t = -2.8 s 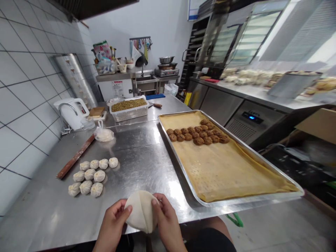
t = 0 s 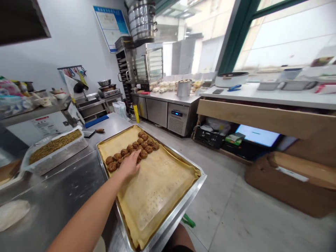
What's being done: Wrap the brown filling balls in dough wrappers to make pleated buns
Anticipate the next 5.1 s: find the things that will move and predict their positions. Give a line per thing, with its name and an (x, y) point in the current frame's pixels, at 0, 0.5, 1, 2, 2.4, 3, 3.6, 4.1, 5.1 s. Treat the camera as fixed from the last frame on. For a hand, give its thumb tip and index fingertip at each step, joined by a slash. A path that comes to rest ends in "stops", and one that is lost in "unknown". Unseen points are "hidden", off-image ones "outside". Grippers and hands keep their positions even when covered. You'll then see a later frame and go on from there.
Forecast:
brown filling ball: (138, 159) (139, 167) outside outside outside outside outside outside outside
left hand: (140, 164)/(141, 151) (142, 172)/(141, 166) outside outside outside outside outside outside outside

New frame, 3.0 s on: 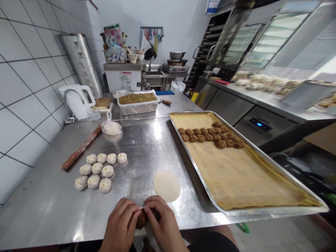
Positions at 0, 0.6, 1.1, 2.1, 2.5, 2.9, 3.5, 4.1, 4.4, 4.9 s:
left hand: (136, 211)/(141, 212) (138, 214)/(145, 207) (137, 215)/(144, 214) (141, 216)/(147, 213) (140, 217)/(146, 215) (140, 216)/(146, 214) (141, 217)/(147, 214) (141, 215)/(147, 216) stops
right hand: (146, 205)/(143, 210) (146, 212)/(139, 212) (148, 211)/(144, 214) (149, 210)/(147, 216) (148, 212)/(145, 216) (149, 213)/(145, 216) (149, 218)/(143, 213) (149, 215)/(145, 217) (150, 224)/(142, 215) (150, 228)/(141, 213)

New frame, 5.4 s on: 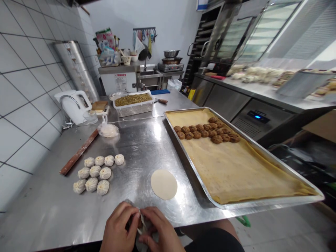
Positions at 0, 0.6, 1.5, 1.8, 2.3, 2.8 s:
right hand: (144, 235)/(138, 213) (148, 216)/(145, 220) (145, 221)/(140, 218) (145, 214)/(141, 219) stops

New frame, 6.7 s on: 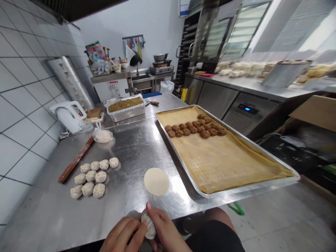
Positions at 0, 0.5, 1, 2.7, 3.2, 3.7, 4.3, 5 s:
stack of round dough wrappers: (156, 181) (156, 181) (155, 180) hidden hidden (152, 217) (138, 202) (137, 204)
white dough wrapper: (148, 225) (151, 220) (116, 179) hidden hidden (112, 173) stops
right hand: (148, 201)/(142, 229) (151, 198)/(137, 208) (159, 177)/(162, 169) unknown

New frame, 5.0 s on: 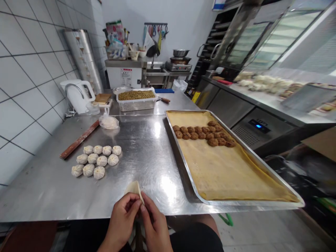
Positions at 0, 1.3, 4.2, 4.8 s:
stack of round dough wrappers: (135, 194) (140, 204) hidden (163, 168)
brown filling ball: (213, 142) (213, 142) (232, 152) (141, 191)
left hand: (142, 199)/(143, 200) (136, 195)/(138, 193) (236, 157)/(236, 149) (139, 195)/(139, 182)
right hand: (142, 205)/(139, 193) (150, 187)/(148, 193) unknown

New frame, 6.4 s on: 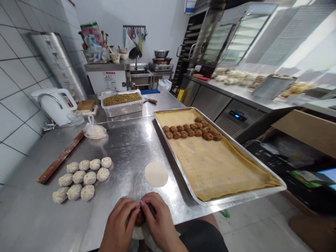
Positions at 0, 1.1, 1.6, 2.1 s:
left hand: (135, 210)/(141, 206) (139, 212)/(145, 209) (140, 212)/(147, 206) (141, 213)/(147, 211)
right hand: (144, 202)/(140, 208) (149, 208)/(145, 213) (149, 210)/(142, 210) (150, 212)/(144, 209)

